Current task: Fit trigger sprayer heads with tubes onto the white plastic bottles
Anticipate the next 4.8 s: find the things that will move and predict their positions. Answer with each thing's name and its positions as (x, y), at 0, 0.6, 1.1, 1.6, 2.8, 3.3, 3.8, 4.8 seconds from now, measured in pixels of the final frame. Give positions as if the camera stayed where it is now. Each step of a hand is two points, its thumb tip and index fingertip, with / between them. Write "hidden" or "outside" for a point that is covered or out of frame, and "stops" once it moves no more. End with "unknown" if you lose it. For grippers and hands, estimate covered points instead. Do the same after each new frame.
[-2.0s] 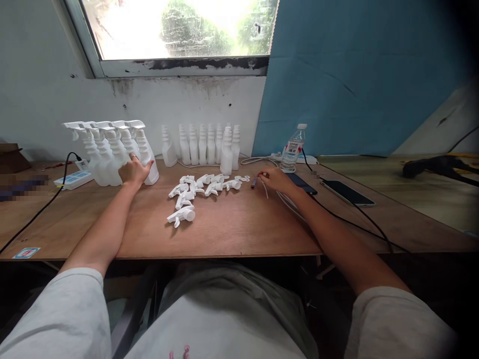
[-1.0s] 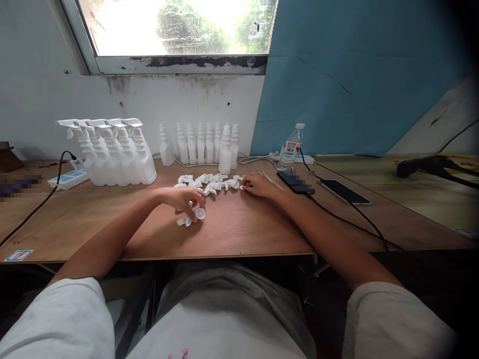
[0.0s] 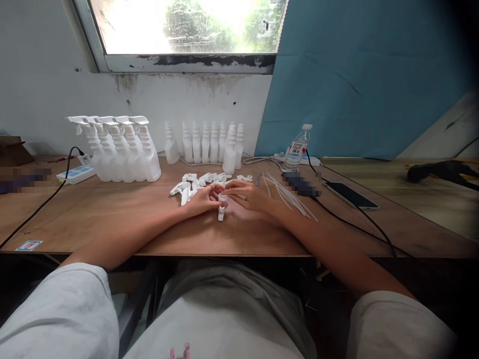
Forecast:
thin white dip tube: hidden hidden hidden hidden (264, 166) (246, 153) (250, 155) (241, 159)
left hand: (228, 206)/(224, 192) (229, 206)/(222, 201) (228, 206)/(223, 200) (228, 206)/(219, 193) (221, 209)/(236, 199) (226, 215)/(236, 204) (224, 215)/(235, 203) (223, 215)/(230, 205)
right hand: (230, 196)/(222, 197) (229, 201)/(226, 202) (228, 202)/(226, 202) (228, 206)/(218, 201) (260, 176)/(262, 174) (238, 186)/(237, 184) (236, 187)/(236, 187) (226, 200)/(231, 203)

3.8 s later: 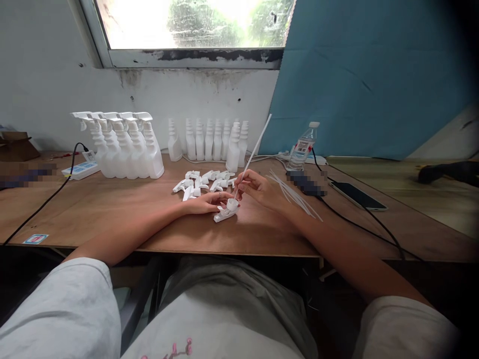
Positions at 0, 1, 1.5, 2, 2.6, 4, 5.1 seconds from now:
white trigger sprayer head: (228, 209) (225, 210) (236, 186) (269, 161) (259, 180) (240, 126) (246, 129)
white plastic bottle: (233, 150) (233, 150) (233, 150) (234, 141) (195, 139) (236, 177) (237, 182)
thin white dip tube: (254, 153) (245, 157) (244, 124) (271, 124) (232, 145) hidden hidden
left hand: (227, 213)/(238, 201) (226, 213)/(233, 204) (234, 183)/(242, 174) (246, 156)/(231, 149) (193, 152)/(191, 141) (228, 183)/(232, 175) (245, 128)/(249, 122)
right hand: (239, 185)/(240, 185) (229, 198)/(234, 202) (241, 189)/(230, 178) (265, 169)/(268, 155) (258, 188)/(253, 177) (246, 134)/(240, 135) (241, 141)/(238, 143)

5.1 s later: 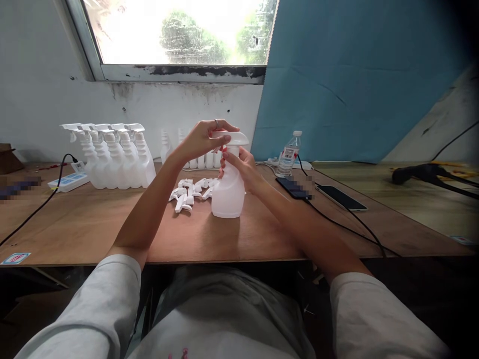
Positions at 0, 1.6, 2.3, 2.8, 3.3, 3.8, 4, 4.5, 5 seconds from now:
white trigger sprayer head: (234, 140) (235, 140) (231, 140) (177, 102) (146, 125) (145, 129) stops
white plastic bottle: (228, 189) (231, 191) (229, 194) (201, 159) (158, 161) (155, 166) stops
left hand: (233, 139)/(237, 133) (236, 143)/(240, 135) (241, 144)/(244, 163) (196, 114)/(194, 112) (161, 131)/(152, 133) (161, 132)/(142, 123) (159, 129)/(146, 124) (203, 134)/(202, 136) (231, 193)/(237, 188)
right hand: (229, 151)/(227, 152) (237, 151)/(230, 154) (222, 167)/(221, 156) (222, 175)/(224, 162) (237, 181)/(239, 171) (245, 178)/(244, 172) (251, 176)/(247, 170) (244, 193)/(239, 195) (243, 196)/(241, 196)

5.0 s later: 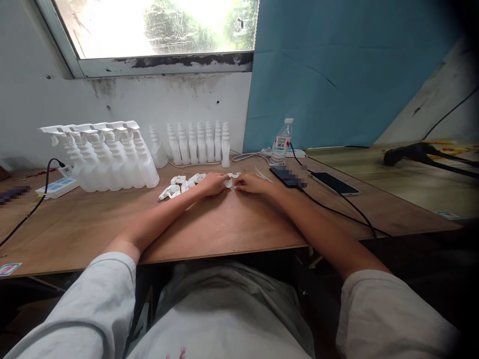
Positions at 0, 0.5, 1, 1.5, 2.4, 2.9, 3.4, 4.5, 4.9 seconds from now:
white trigger sprayer head: (228, 182) (226, 196) (218, 196) stops
thin white dip tube: hidden hidden hidden hidden hidden hidden (265, 165) (242, 151) (239, 152)
small white ring gasket: (236, 185) (227, 178) (220, 188) hidden hidden hidden hidden hidden hidden
left hand: (225, 186)/(230, 181) (226, 199)/(228, 193) (221, 199)/(217, 188) (222, 203)/(221, 194) (221, 201)/(219, 194) (219, 203)/(222, 191) stops
right hand: (237, 189)/(235, 190) (228, 177)/(227, 179) (227, 188)/(220, 192) (224, 195)/(221, 197) (221, 198)/(214, 196) (270, 184)/(274, 185) (269, 176)/(273, 180) (233, 170)/(232, 171) (230, 171)/(230, 174)

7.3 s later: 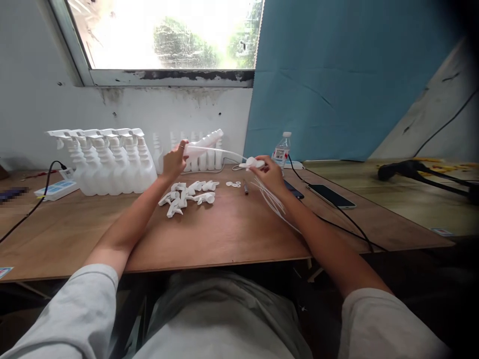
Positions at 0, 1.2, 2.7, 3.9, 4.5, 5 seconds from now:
white trigger sprayer head: (253, 164) (260, 140) (222, 140) stops
white plastic bottle: (199, 148) (223, 176) (218, 188) (217, 191) (219, 192) (220, 194)
left hand: (187, 156)/(187, 143) (208, 177)/(214, 166) (220, 134)/(223, 132) (220, 137)/(224, 135) (221, 138)/(225, 135) unknown
right hand: (250, 167)/(254, 161) (262, 152)/(258, 142) (230, 151)/(216, 157) (219, 151)/(218, 152) (222, 153)/(221, 155) (216, 161)/(222, 152)

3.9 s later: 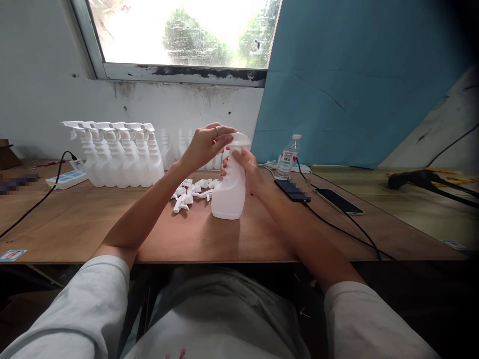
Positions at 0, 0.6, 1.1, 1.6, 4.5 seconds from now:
white trigger sprayer head: (237, 140) (238, 141) (237, 141) (234, 140) (92, 135)
white plastic bottle: (229, 189) (231, 191) (232, 192) (231, 192) (109, 171)
right hand: (233, 150)/(230, 151) (236, 152)/(233, 155) (228, 160)/(234, 152) (224, 161)/(240, 152) (319, 300)/(291, 287)

